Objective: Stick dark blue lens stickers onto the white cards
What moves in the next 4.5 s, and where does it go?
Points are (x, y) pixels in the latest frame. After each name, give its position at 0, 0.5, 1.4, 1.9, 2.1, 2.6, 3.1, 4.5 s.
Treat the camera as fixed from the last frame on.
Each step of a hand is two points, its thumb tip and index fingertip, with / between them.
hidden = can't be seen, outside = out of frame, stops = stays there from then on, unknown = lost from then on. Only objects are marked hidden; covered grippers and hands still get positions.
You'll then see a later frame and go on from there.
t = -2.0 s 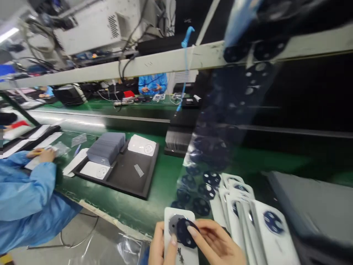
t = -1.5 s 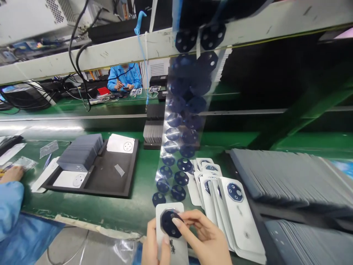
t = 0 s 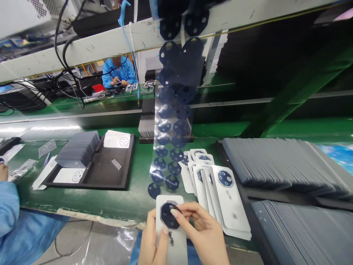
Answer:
white card: (172, 233) (171, 236) (166, 237) (167, 241) (167, 240) (172, 241) (162, 217) (227, 193)
dark blue lens sticker: (171, 215) (170, 215) (165, 220) (166, 220) (164, 218) (170, 220) (155, 200) (223, 176)
left hand: (165, 220)/(166, 209) (165, 221)/(164, 210) (161, 224)/(161, 226) (162, 218)/(162, 225) (157, 212)/(159, 213) (165, 226)/(159, 211) (158, 205)/(156, 201) (113, 140)/(113, 143)
right hand: (173, 211)/(176, 211) (173, 211)/(177, 211) (162, 217)/(172, 197) (170, 206)/(168, 215) (170, 214)/(165, 201) (164, 208)/(172, 218) (166, 228)/(173, 199) (170, 200)/(170, 182)

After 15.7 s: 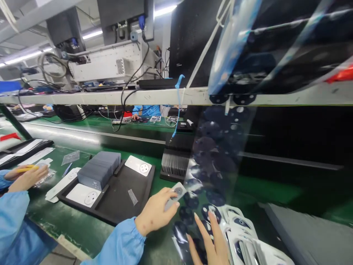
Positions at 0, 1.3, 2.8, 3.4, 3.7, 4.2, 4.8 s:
white card: (173, 197) (174, 241) (177, 249) (177, 250) (176, 249) (169, 225) outside
dark blue lens sticker: hidden (183, 231) (186, 233) (184, 236) (184, 237) (189, 248) outside
clear film strip of dark blue stickers: (212, 169) (216, 160) (219, 164) (218, 165) (217, 166) (209, 168) (217, 162)
left hand: (175, 203)/(178, 198) (187, 215)/(183, 224) (190, 218)/(182, 229) (188, 217)/(184, 232) (187, 215)/(182, 231) (176, 205)/(176, 212) (175, 252)/(157, 222)
right hand: (193, 236)/(194, 218) (188, 228)/(186, 219) (196, 239)/(185, 238) (194, 243)/(186, 237) (193, 242)/(185, 241) unknown

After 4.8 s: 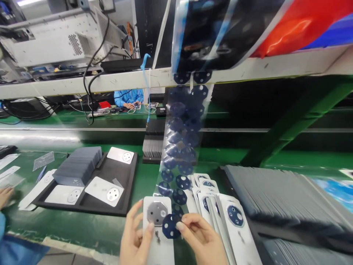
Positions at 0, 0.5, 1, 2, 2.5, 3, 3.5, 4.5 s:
white card: (158, 233) (178, 257) (179, 261) (172, 264) outside outside outside (240, 232)
dark blue lens sticker: (172, 226) (178, 237) (178, 241) (173, 241) (171, 243) (167, 241) (170, 246) (236, 210)
left hand: (152, 220)/(139, 202) (168, 243)/(161, 222) (168, 246)/(158, 223) (164, 247)/(159, 224) (162, 247)/(159, 225) (163, 247)/(152, 228) (170, 249)/(157, 231) (118, 193)/(121, 183)
right hand: (180, 223)/(185, 227) (185, 235)/(191, 243) (186, 242)/(193, 252) (181, 244)/(188, 253) (179, 246)/(185, 254) (171, 246)/(182, 244) (174, 233)/(173, 246) (229, 233)/(230, 214)

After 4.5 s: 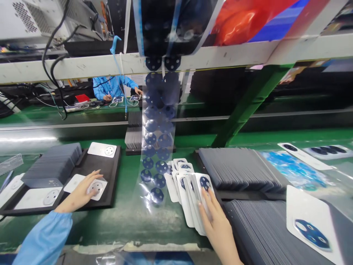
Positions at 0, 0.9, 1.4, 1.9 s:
white card: (85, 186) (93, 193) (140, 217) (140, 224)
left hand: (100, 188)/(103, 177) (98, 177)/(97, 179) (146, 194)/(143, 200) (135, 202)/(136, 204)
right hand: (200, 203)/(201, 189) (158, 197)/(154, 188) (176, 220)/(164, 217) unknown

